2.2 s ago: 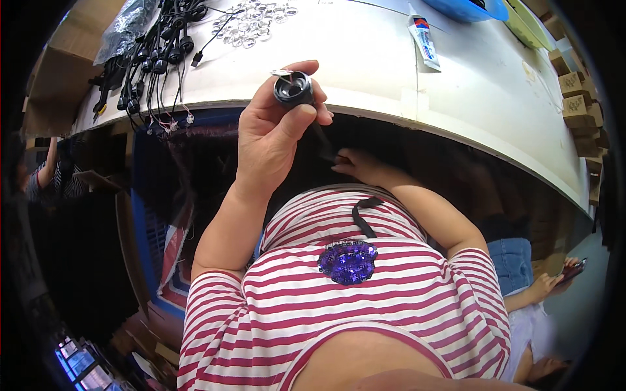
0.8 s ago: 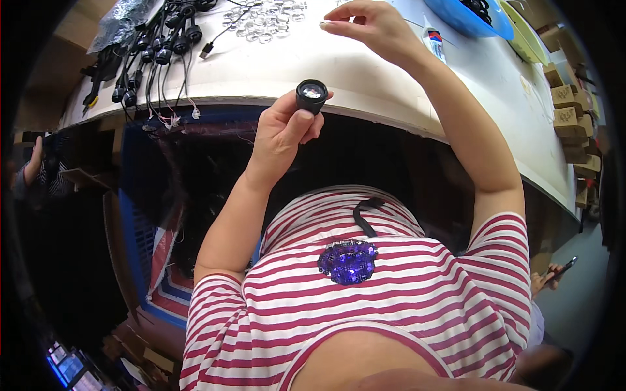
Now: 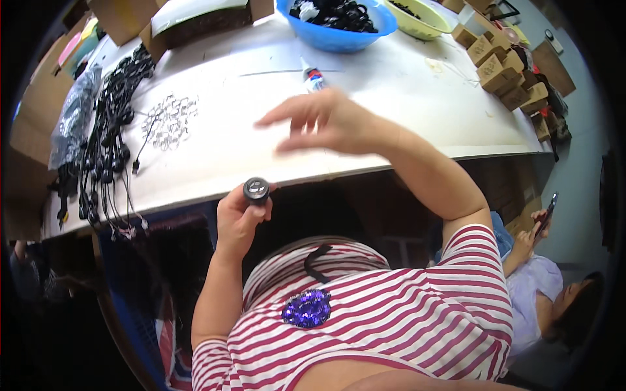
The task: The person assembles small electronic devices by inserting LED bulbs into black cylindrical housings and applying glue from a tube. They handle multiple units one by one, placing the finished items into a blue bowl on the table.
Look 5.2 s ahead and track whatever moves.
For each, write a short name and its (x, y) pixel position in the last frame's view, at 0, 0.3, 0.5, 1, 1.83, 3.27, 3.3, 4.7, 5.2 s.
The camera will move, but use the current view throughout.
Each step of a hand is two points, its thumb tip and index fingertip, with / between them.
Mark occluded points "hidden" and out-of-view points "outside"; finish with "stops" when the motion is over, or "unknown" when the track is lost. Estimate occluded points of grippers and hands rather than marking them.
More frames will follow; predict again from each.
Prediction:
black gooseneck lamp with cable: (256, 193) (242, 197) (235, 201) (234, 196) (228, 163) (244, 215) (242, 214) (276, 217) (280, 210)
black plastic ring cap: hidden hidden hidden (223, 151) (223, 151) (223, 151) (223, 151) (290, 212) (292, 199)
small clear lens: (256, 188) (241, 193) (234, 196) (234, 192) (228, 152) (242, 212) (241, 211) hidden hidden
left hand: (265, 206)/(270, 190) (249, 210)/(257, 191) (242, 213)/(251, 194) (239, 201)/(251, 187) (224, 166)/(244, 167) (253, 232)/(258, 210) (251, 231)/(256, 210) (287, 224)/(287, 207) (292, 223)/(289, 209)
right hand: (284, 143)/(266, 119) (346, 23)/(350, 5) (336, 31)/outside (333, 34)/(336, 12) (350, 0)/outside (244, 147)/(232, 129) (241, 149)/(230, 132) (298, 218)/(270, 204) (296, 209)/(284, 193)

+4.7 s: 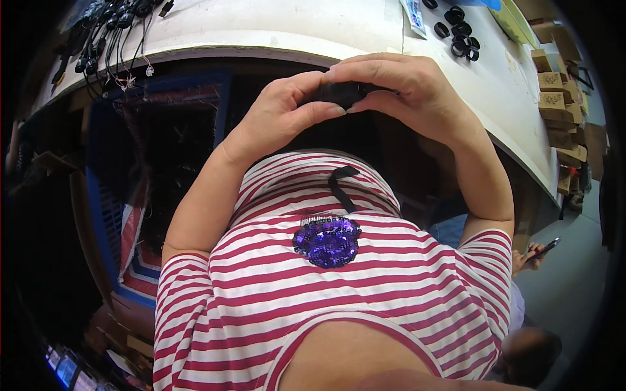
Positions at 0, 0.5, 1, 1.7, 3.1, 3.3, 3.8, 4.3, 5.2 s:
black gooseneck lamp with cable: (330, 94) (332, 90) (333, 82) (325, 93) (216, 56) (298, 94) (547, 86) (543, 97) (543, 97)
black plastic ring cap: (352, 93) (354, 83) (355, 73) (340, 83) (213, 44) (240, 19) (519, 41) (521, 57) hidden
left hand: (338, 109)/(340, 92) (341, 111)/(340, 96) (338, 100)/(338, 83) (328, 112)/(329, 98) (212, 60)/(238, 49) (240, 37)/(275, 22) (308, 70)/(312, 47) (136, 10)/(138, 1) unknown
right hand: (359, 103)/(337, 70) (358, 94)/(351, 70) (351, 88)/(362, 74) (341, 99)/(347, 74) (313, 110)/(302, 98) (315, 131)/(300, 110) (526, 101)/(528, 91) (528, 81)/(543, 74) (283, 14)/(272, 10)

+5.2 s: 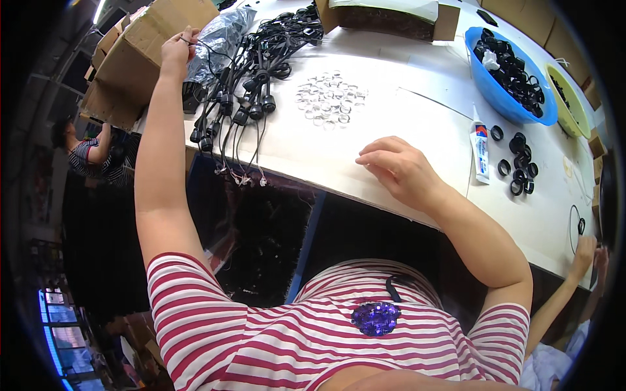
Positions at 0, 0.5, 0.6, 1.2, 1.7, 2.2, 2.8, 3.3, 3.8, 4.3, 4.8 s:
black gooseneck lamp with cable: (215, 51) hidden hidden hidden (232, 40) (245, 29) (232, 62) (214, 67) (159, 29) (336, 180) (363, 233)
left hand: (194, 30)/(199, 32) (226, 3)/outside (226, 3)/outside (231, 62)/(229, 63) (231, 20)/(236, 12) (238, 23)/(246, 19) (240, 58)/(223, 68) (197, 68)/(201, 60) (131, 74)/(138, 70) (241, 127)/(249, 97) (272, 205)/(313, 169)
right hand: (374, 166)/(366, 163) (380, 169)/(372, 163) (379, 169)/(371, 164) (378, 172)/(372, 169) (376, 174)/(369, 169) (376, 176)/(370, 171) (376, 180)/(368, 173) (371, 172)/(363, 168) (382, 153)/(374, 141) (377, 219)/(384, 209) (382, 267)/(386, 261)

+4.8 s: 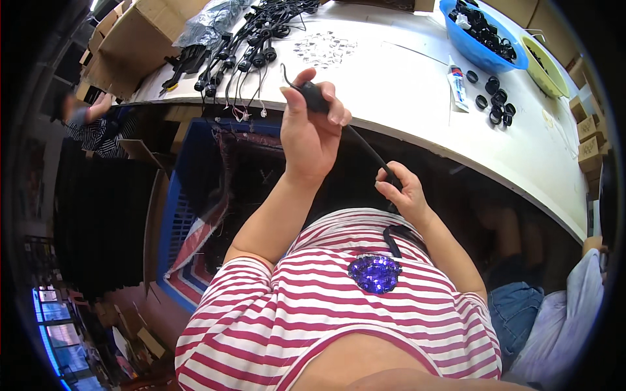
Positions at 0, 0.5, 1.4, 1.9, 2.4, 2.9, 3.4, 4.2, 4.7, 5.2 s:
black gooseneck lamp with cable: (357, 137) (334, 127) (392, 153) (390, 172) (396, 181) (404, 191) (404, 196) (402, 186) (387, 172) (387, 164)
left hand: (278, 93)/(313, 71) (289, 100)/(309, 73) (403, 172)/(406, 156) (363, 164)/(364, 142) (366, 160)/(366, 159) (372, 168)/(370, 166) (372, 177)/(370, 174) (378, 164)/(383, 166) (382, 177)/(381, 176) (381, 166)/(383, 167)
right hand: (378, 187)/(381, 184) (373, 183)/(372, 177) (389, 154)/(388, 138) (377, 161)/(379, 155) (386, 160)/(382, 164) (388, 170)/(383, 177) (387, 179)/(386, 183) (395, 167)/(389, 167) (393, 174)/(388, 169) (397, 179)/(396, 167)

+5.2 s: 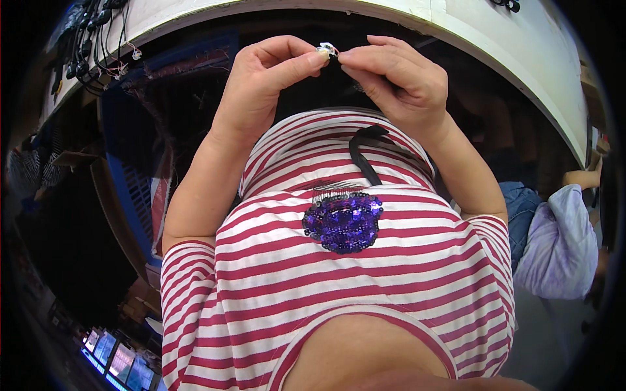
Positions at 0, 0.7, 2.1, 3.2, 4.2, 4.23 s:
black gooseneck lamp with cable: (331, 53) (348, 84) (283, 41) (295, 61) (266, 50) (267, 52)
white glue tube: hidden hidden outside (348, 96) (458, 81) (454, 88)
left hand: (319, 58)/(324, 59) (317, 58)/(324, 55) (328, 48)/(321, 26) (338, 77)/(331, 58) (305, 43)/(299, 50) (310, 48)/(300, 53)
right hand: (352, 73)/(347, 56) (341, 63)/(335, 47) outside (338, 64)/(352, 71) (417, 12)/(442, 78) (412, 17)/(437, 83)

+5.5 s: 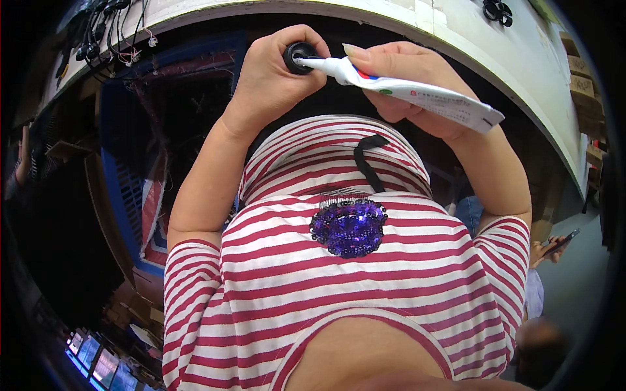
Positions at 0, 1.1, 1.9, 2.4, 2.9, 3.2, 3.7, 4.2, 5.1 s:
black gooseneck lamp with cable: (300, 58) (320, 27) (314, 33) (304, 37) (293, 46) (291, 52) (305, 52) (315, 73) (296, 37)
white glue tube: (411, 93) outside outside stops
left hand: (324, 72)/(324, 61) (344, 50)/(340, 10) (350, 38)/outside (346, 36)/outside (340, 51)/outside (331, 73)/(329, 10) (323, 70)/(321, 9) (293, 70)/(326, 51) (293, 44)/(310, 18)
right hand: (351, 48)/(352, 85) outside (311, 104)/(304, 93) (308, 109)/(307, 109) (301, 115)/(300, 115) (307, 106)/(306, 100) (311, 94)/(309, 79) (323, 91)/(312, 78) (315, 104)/(306, 98)

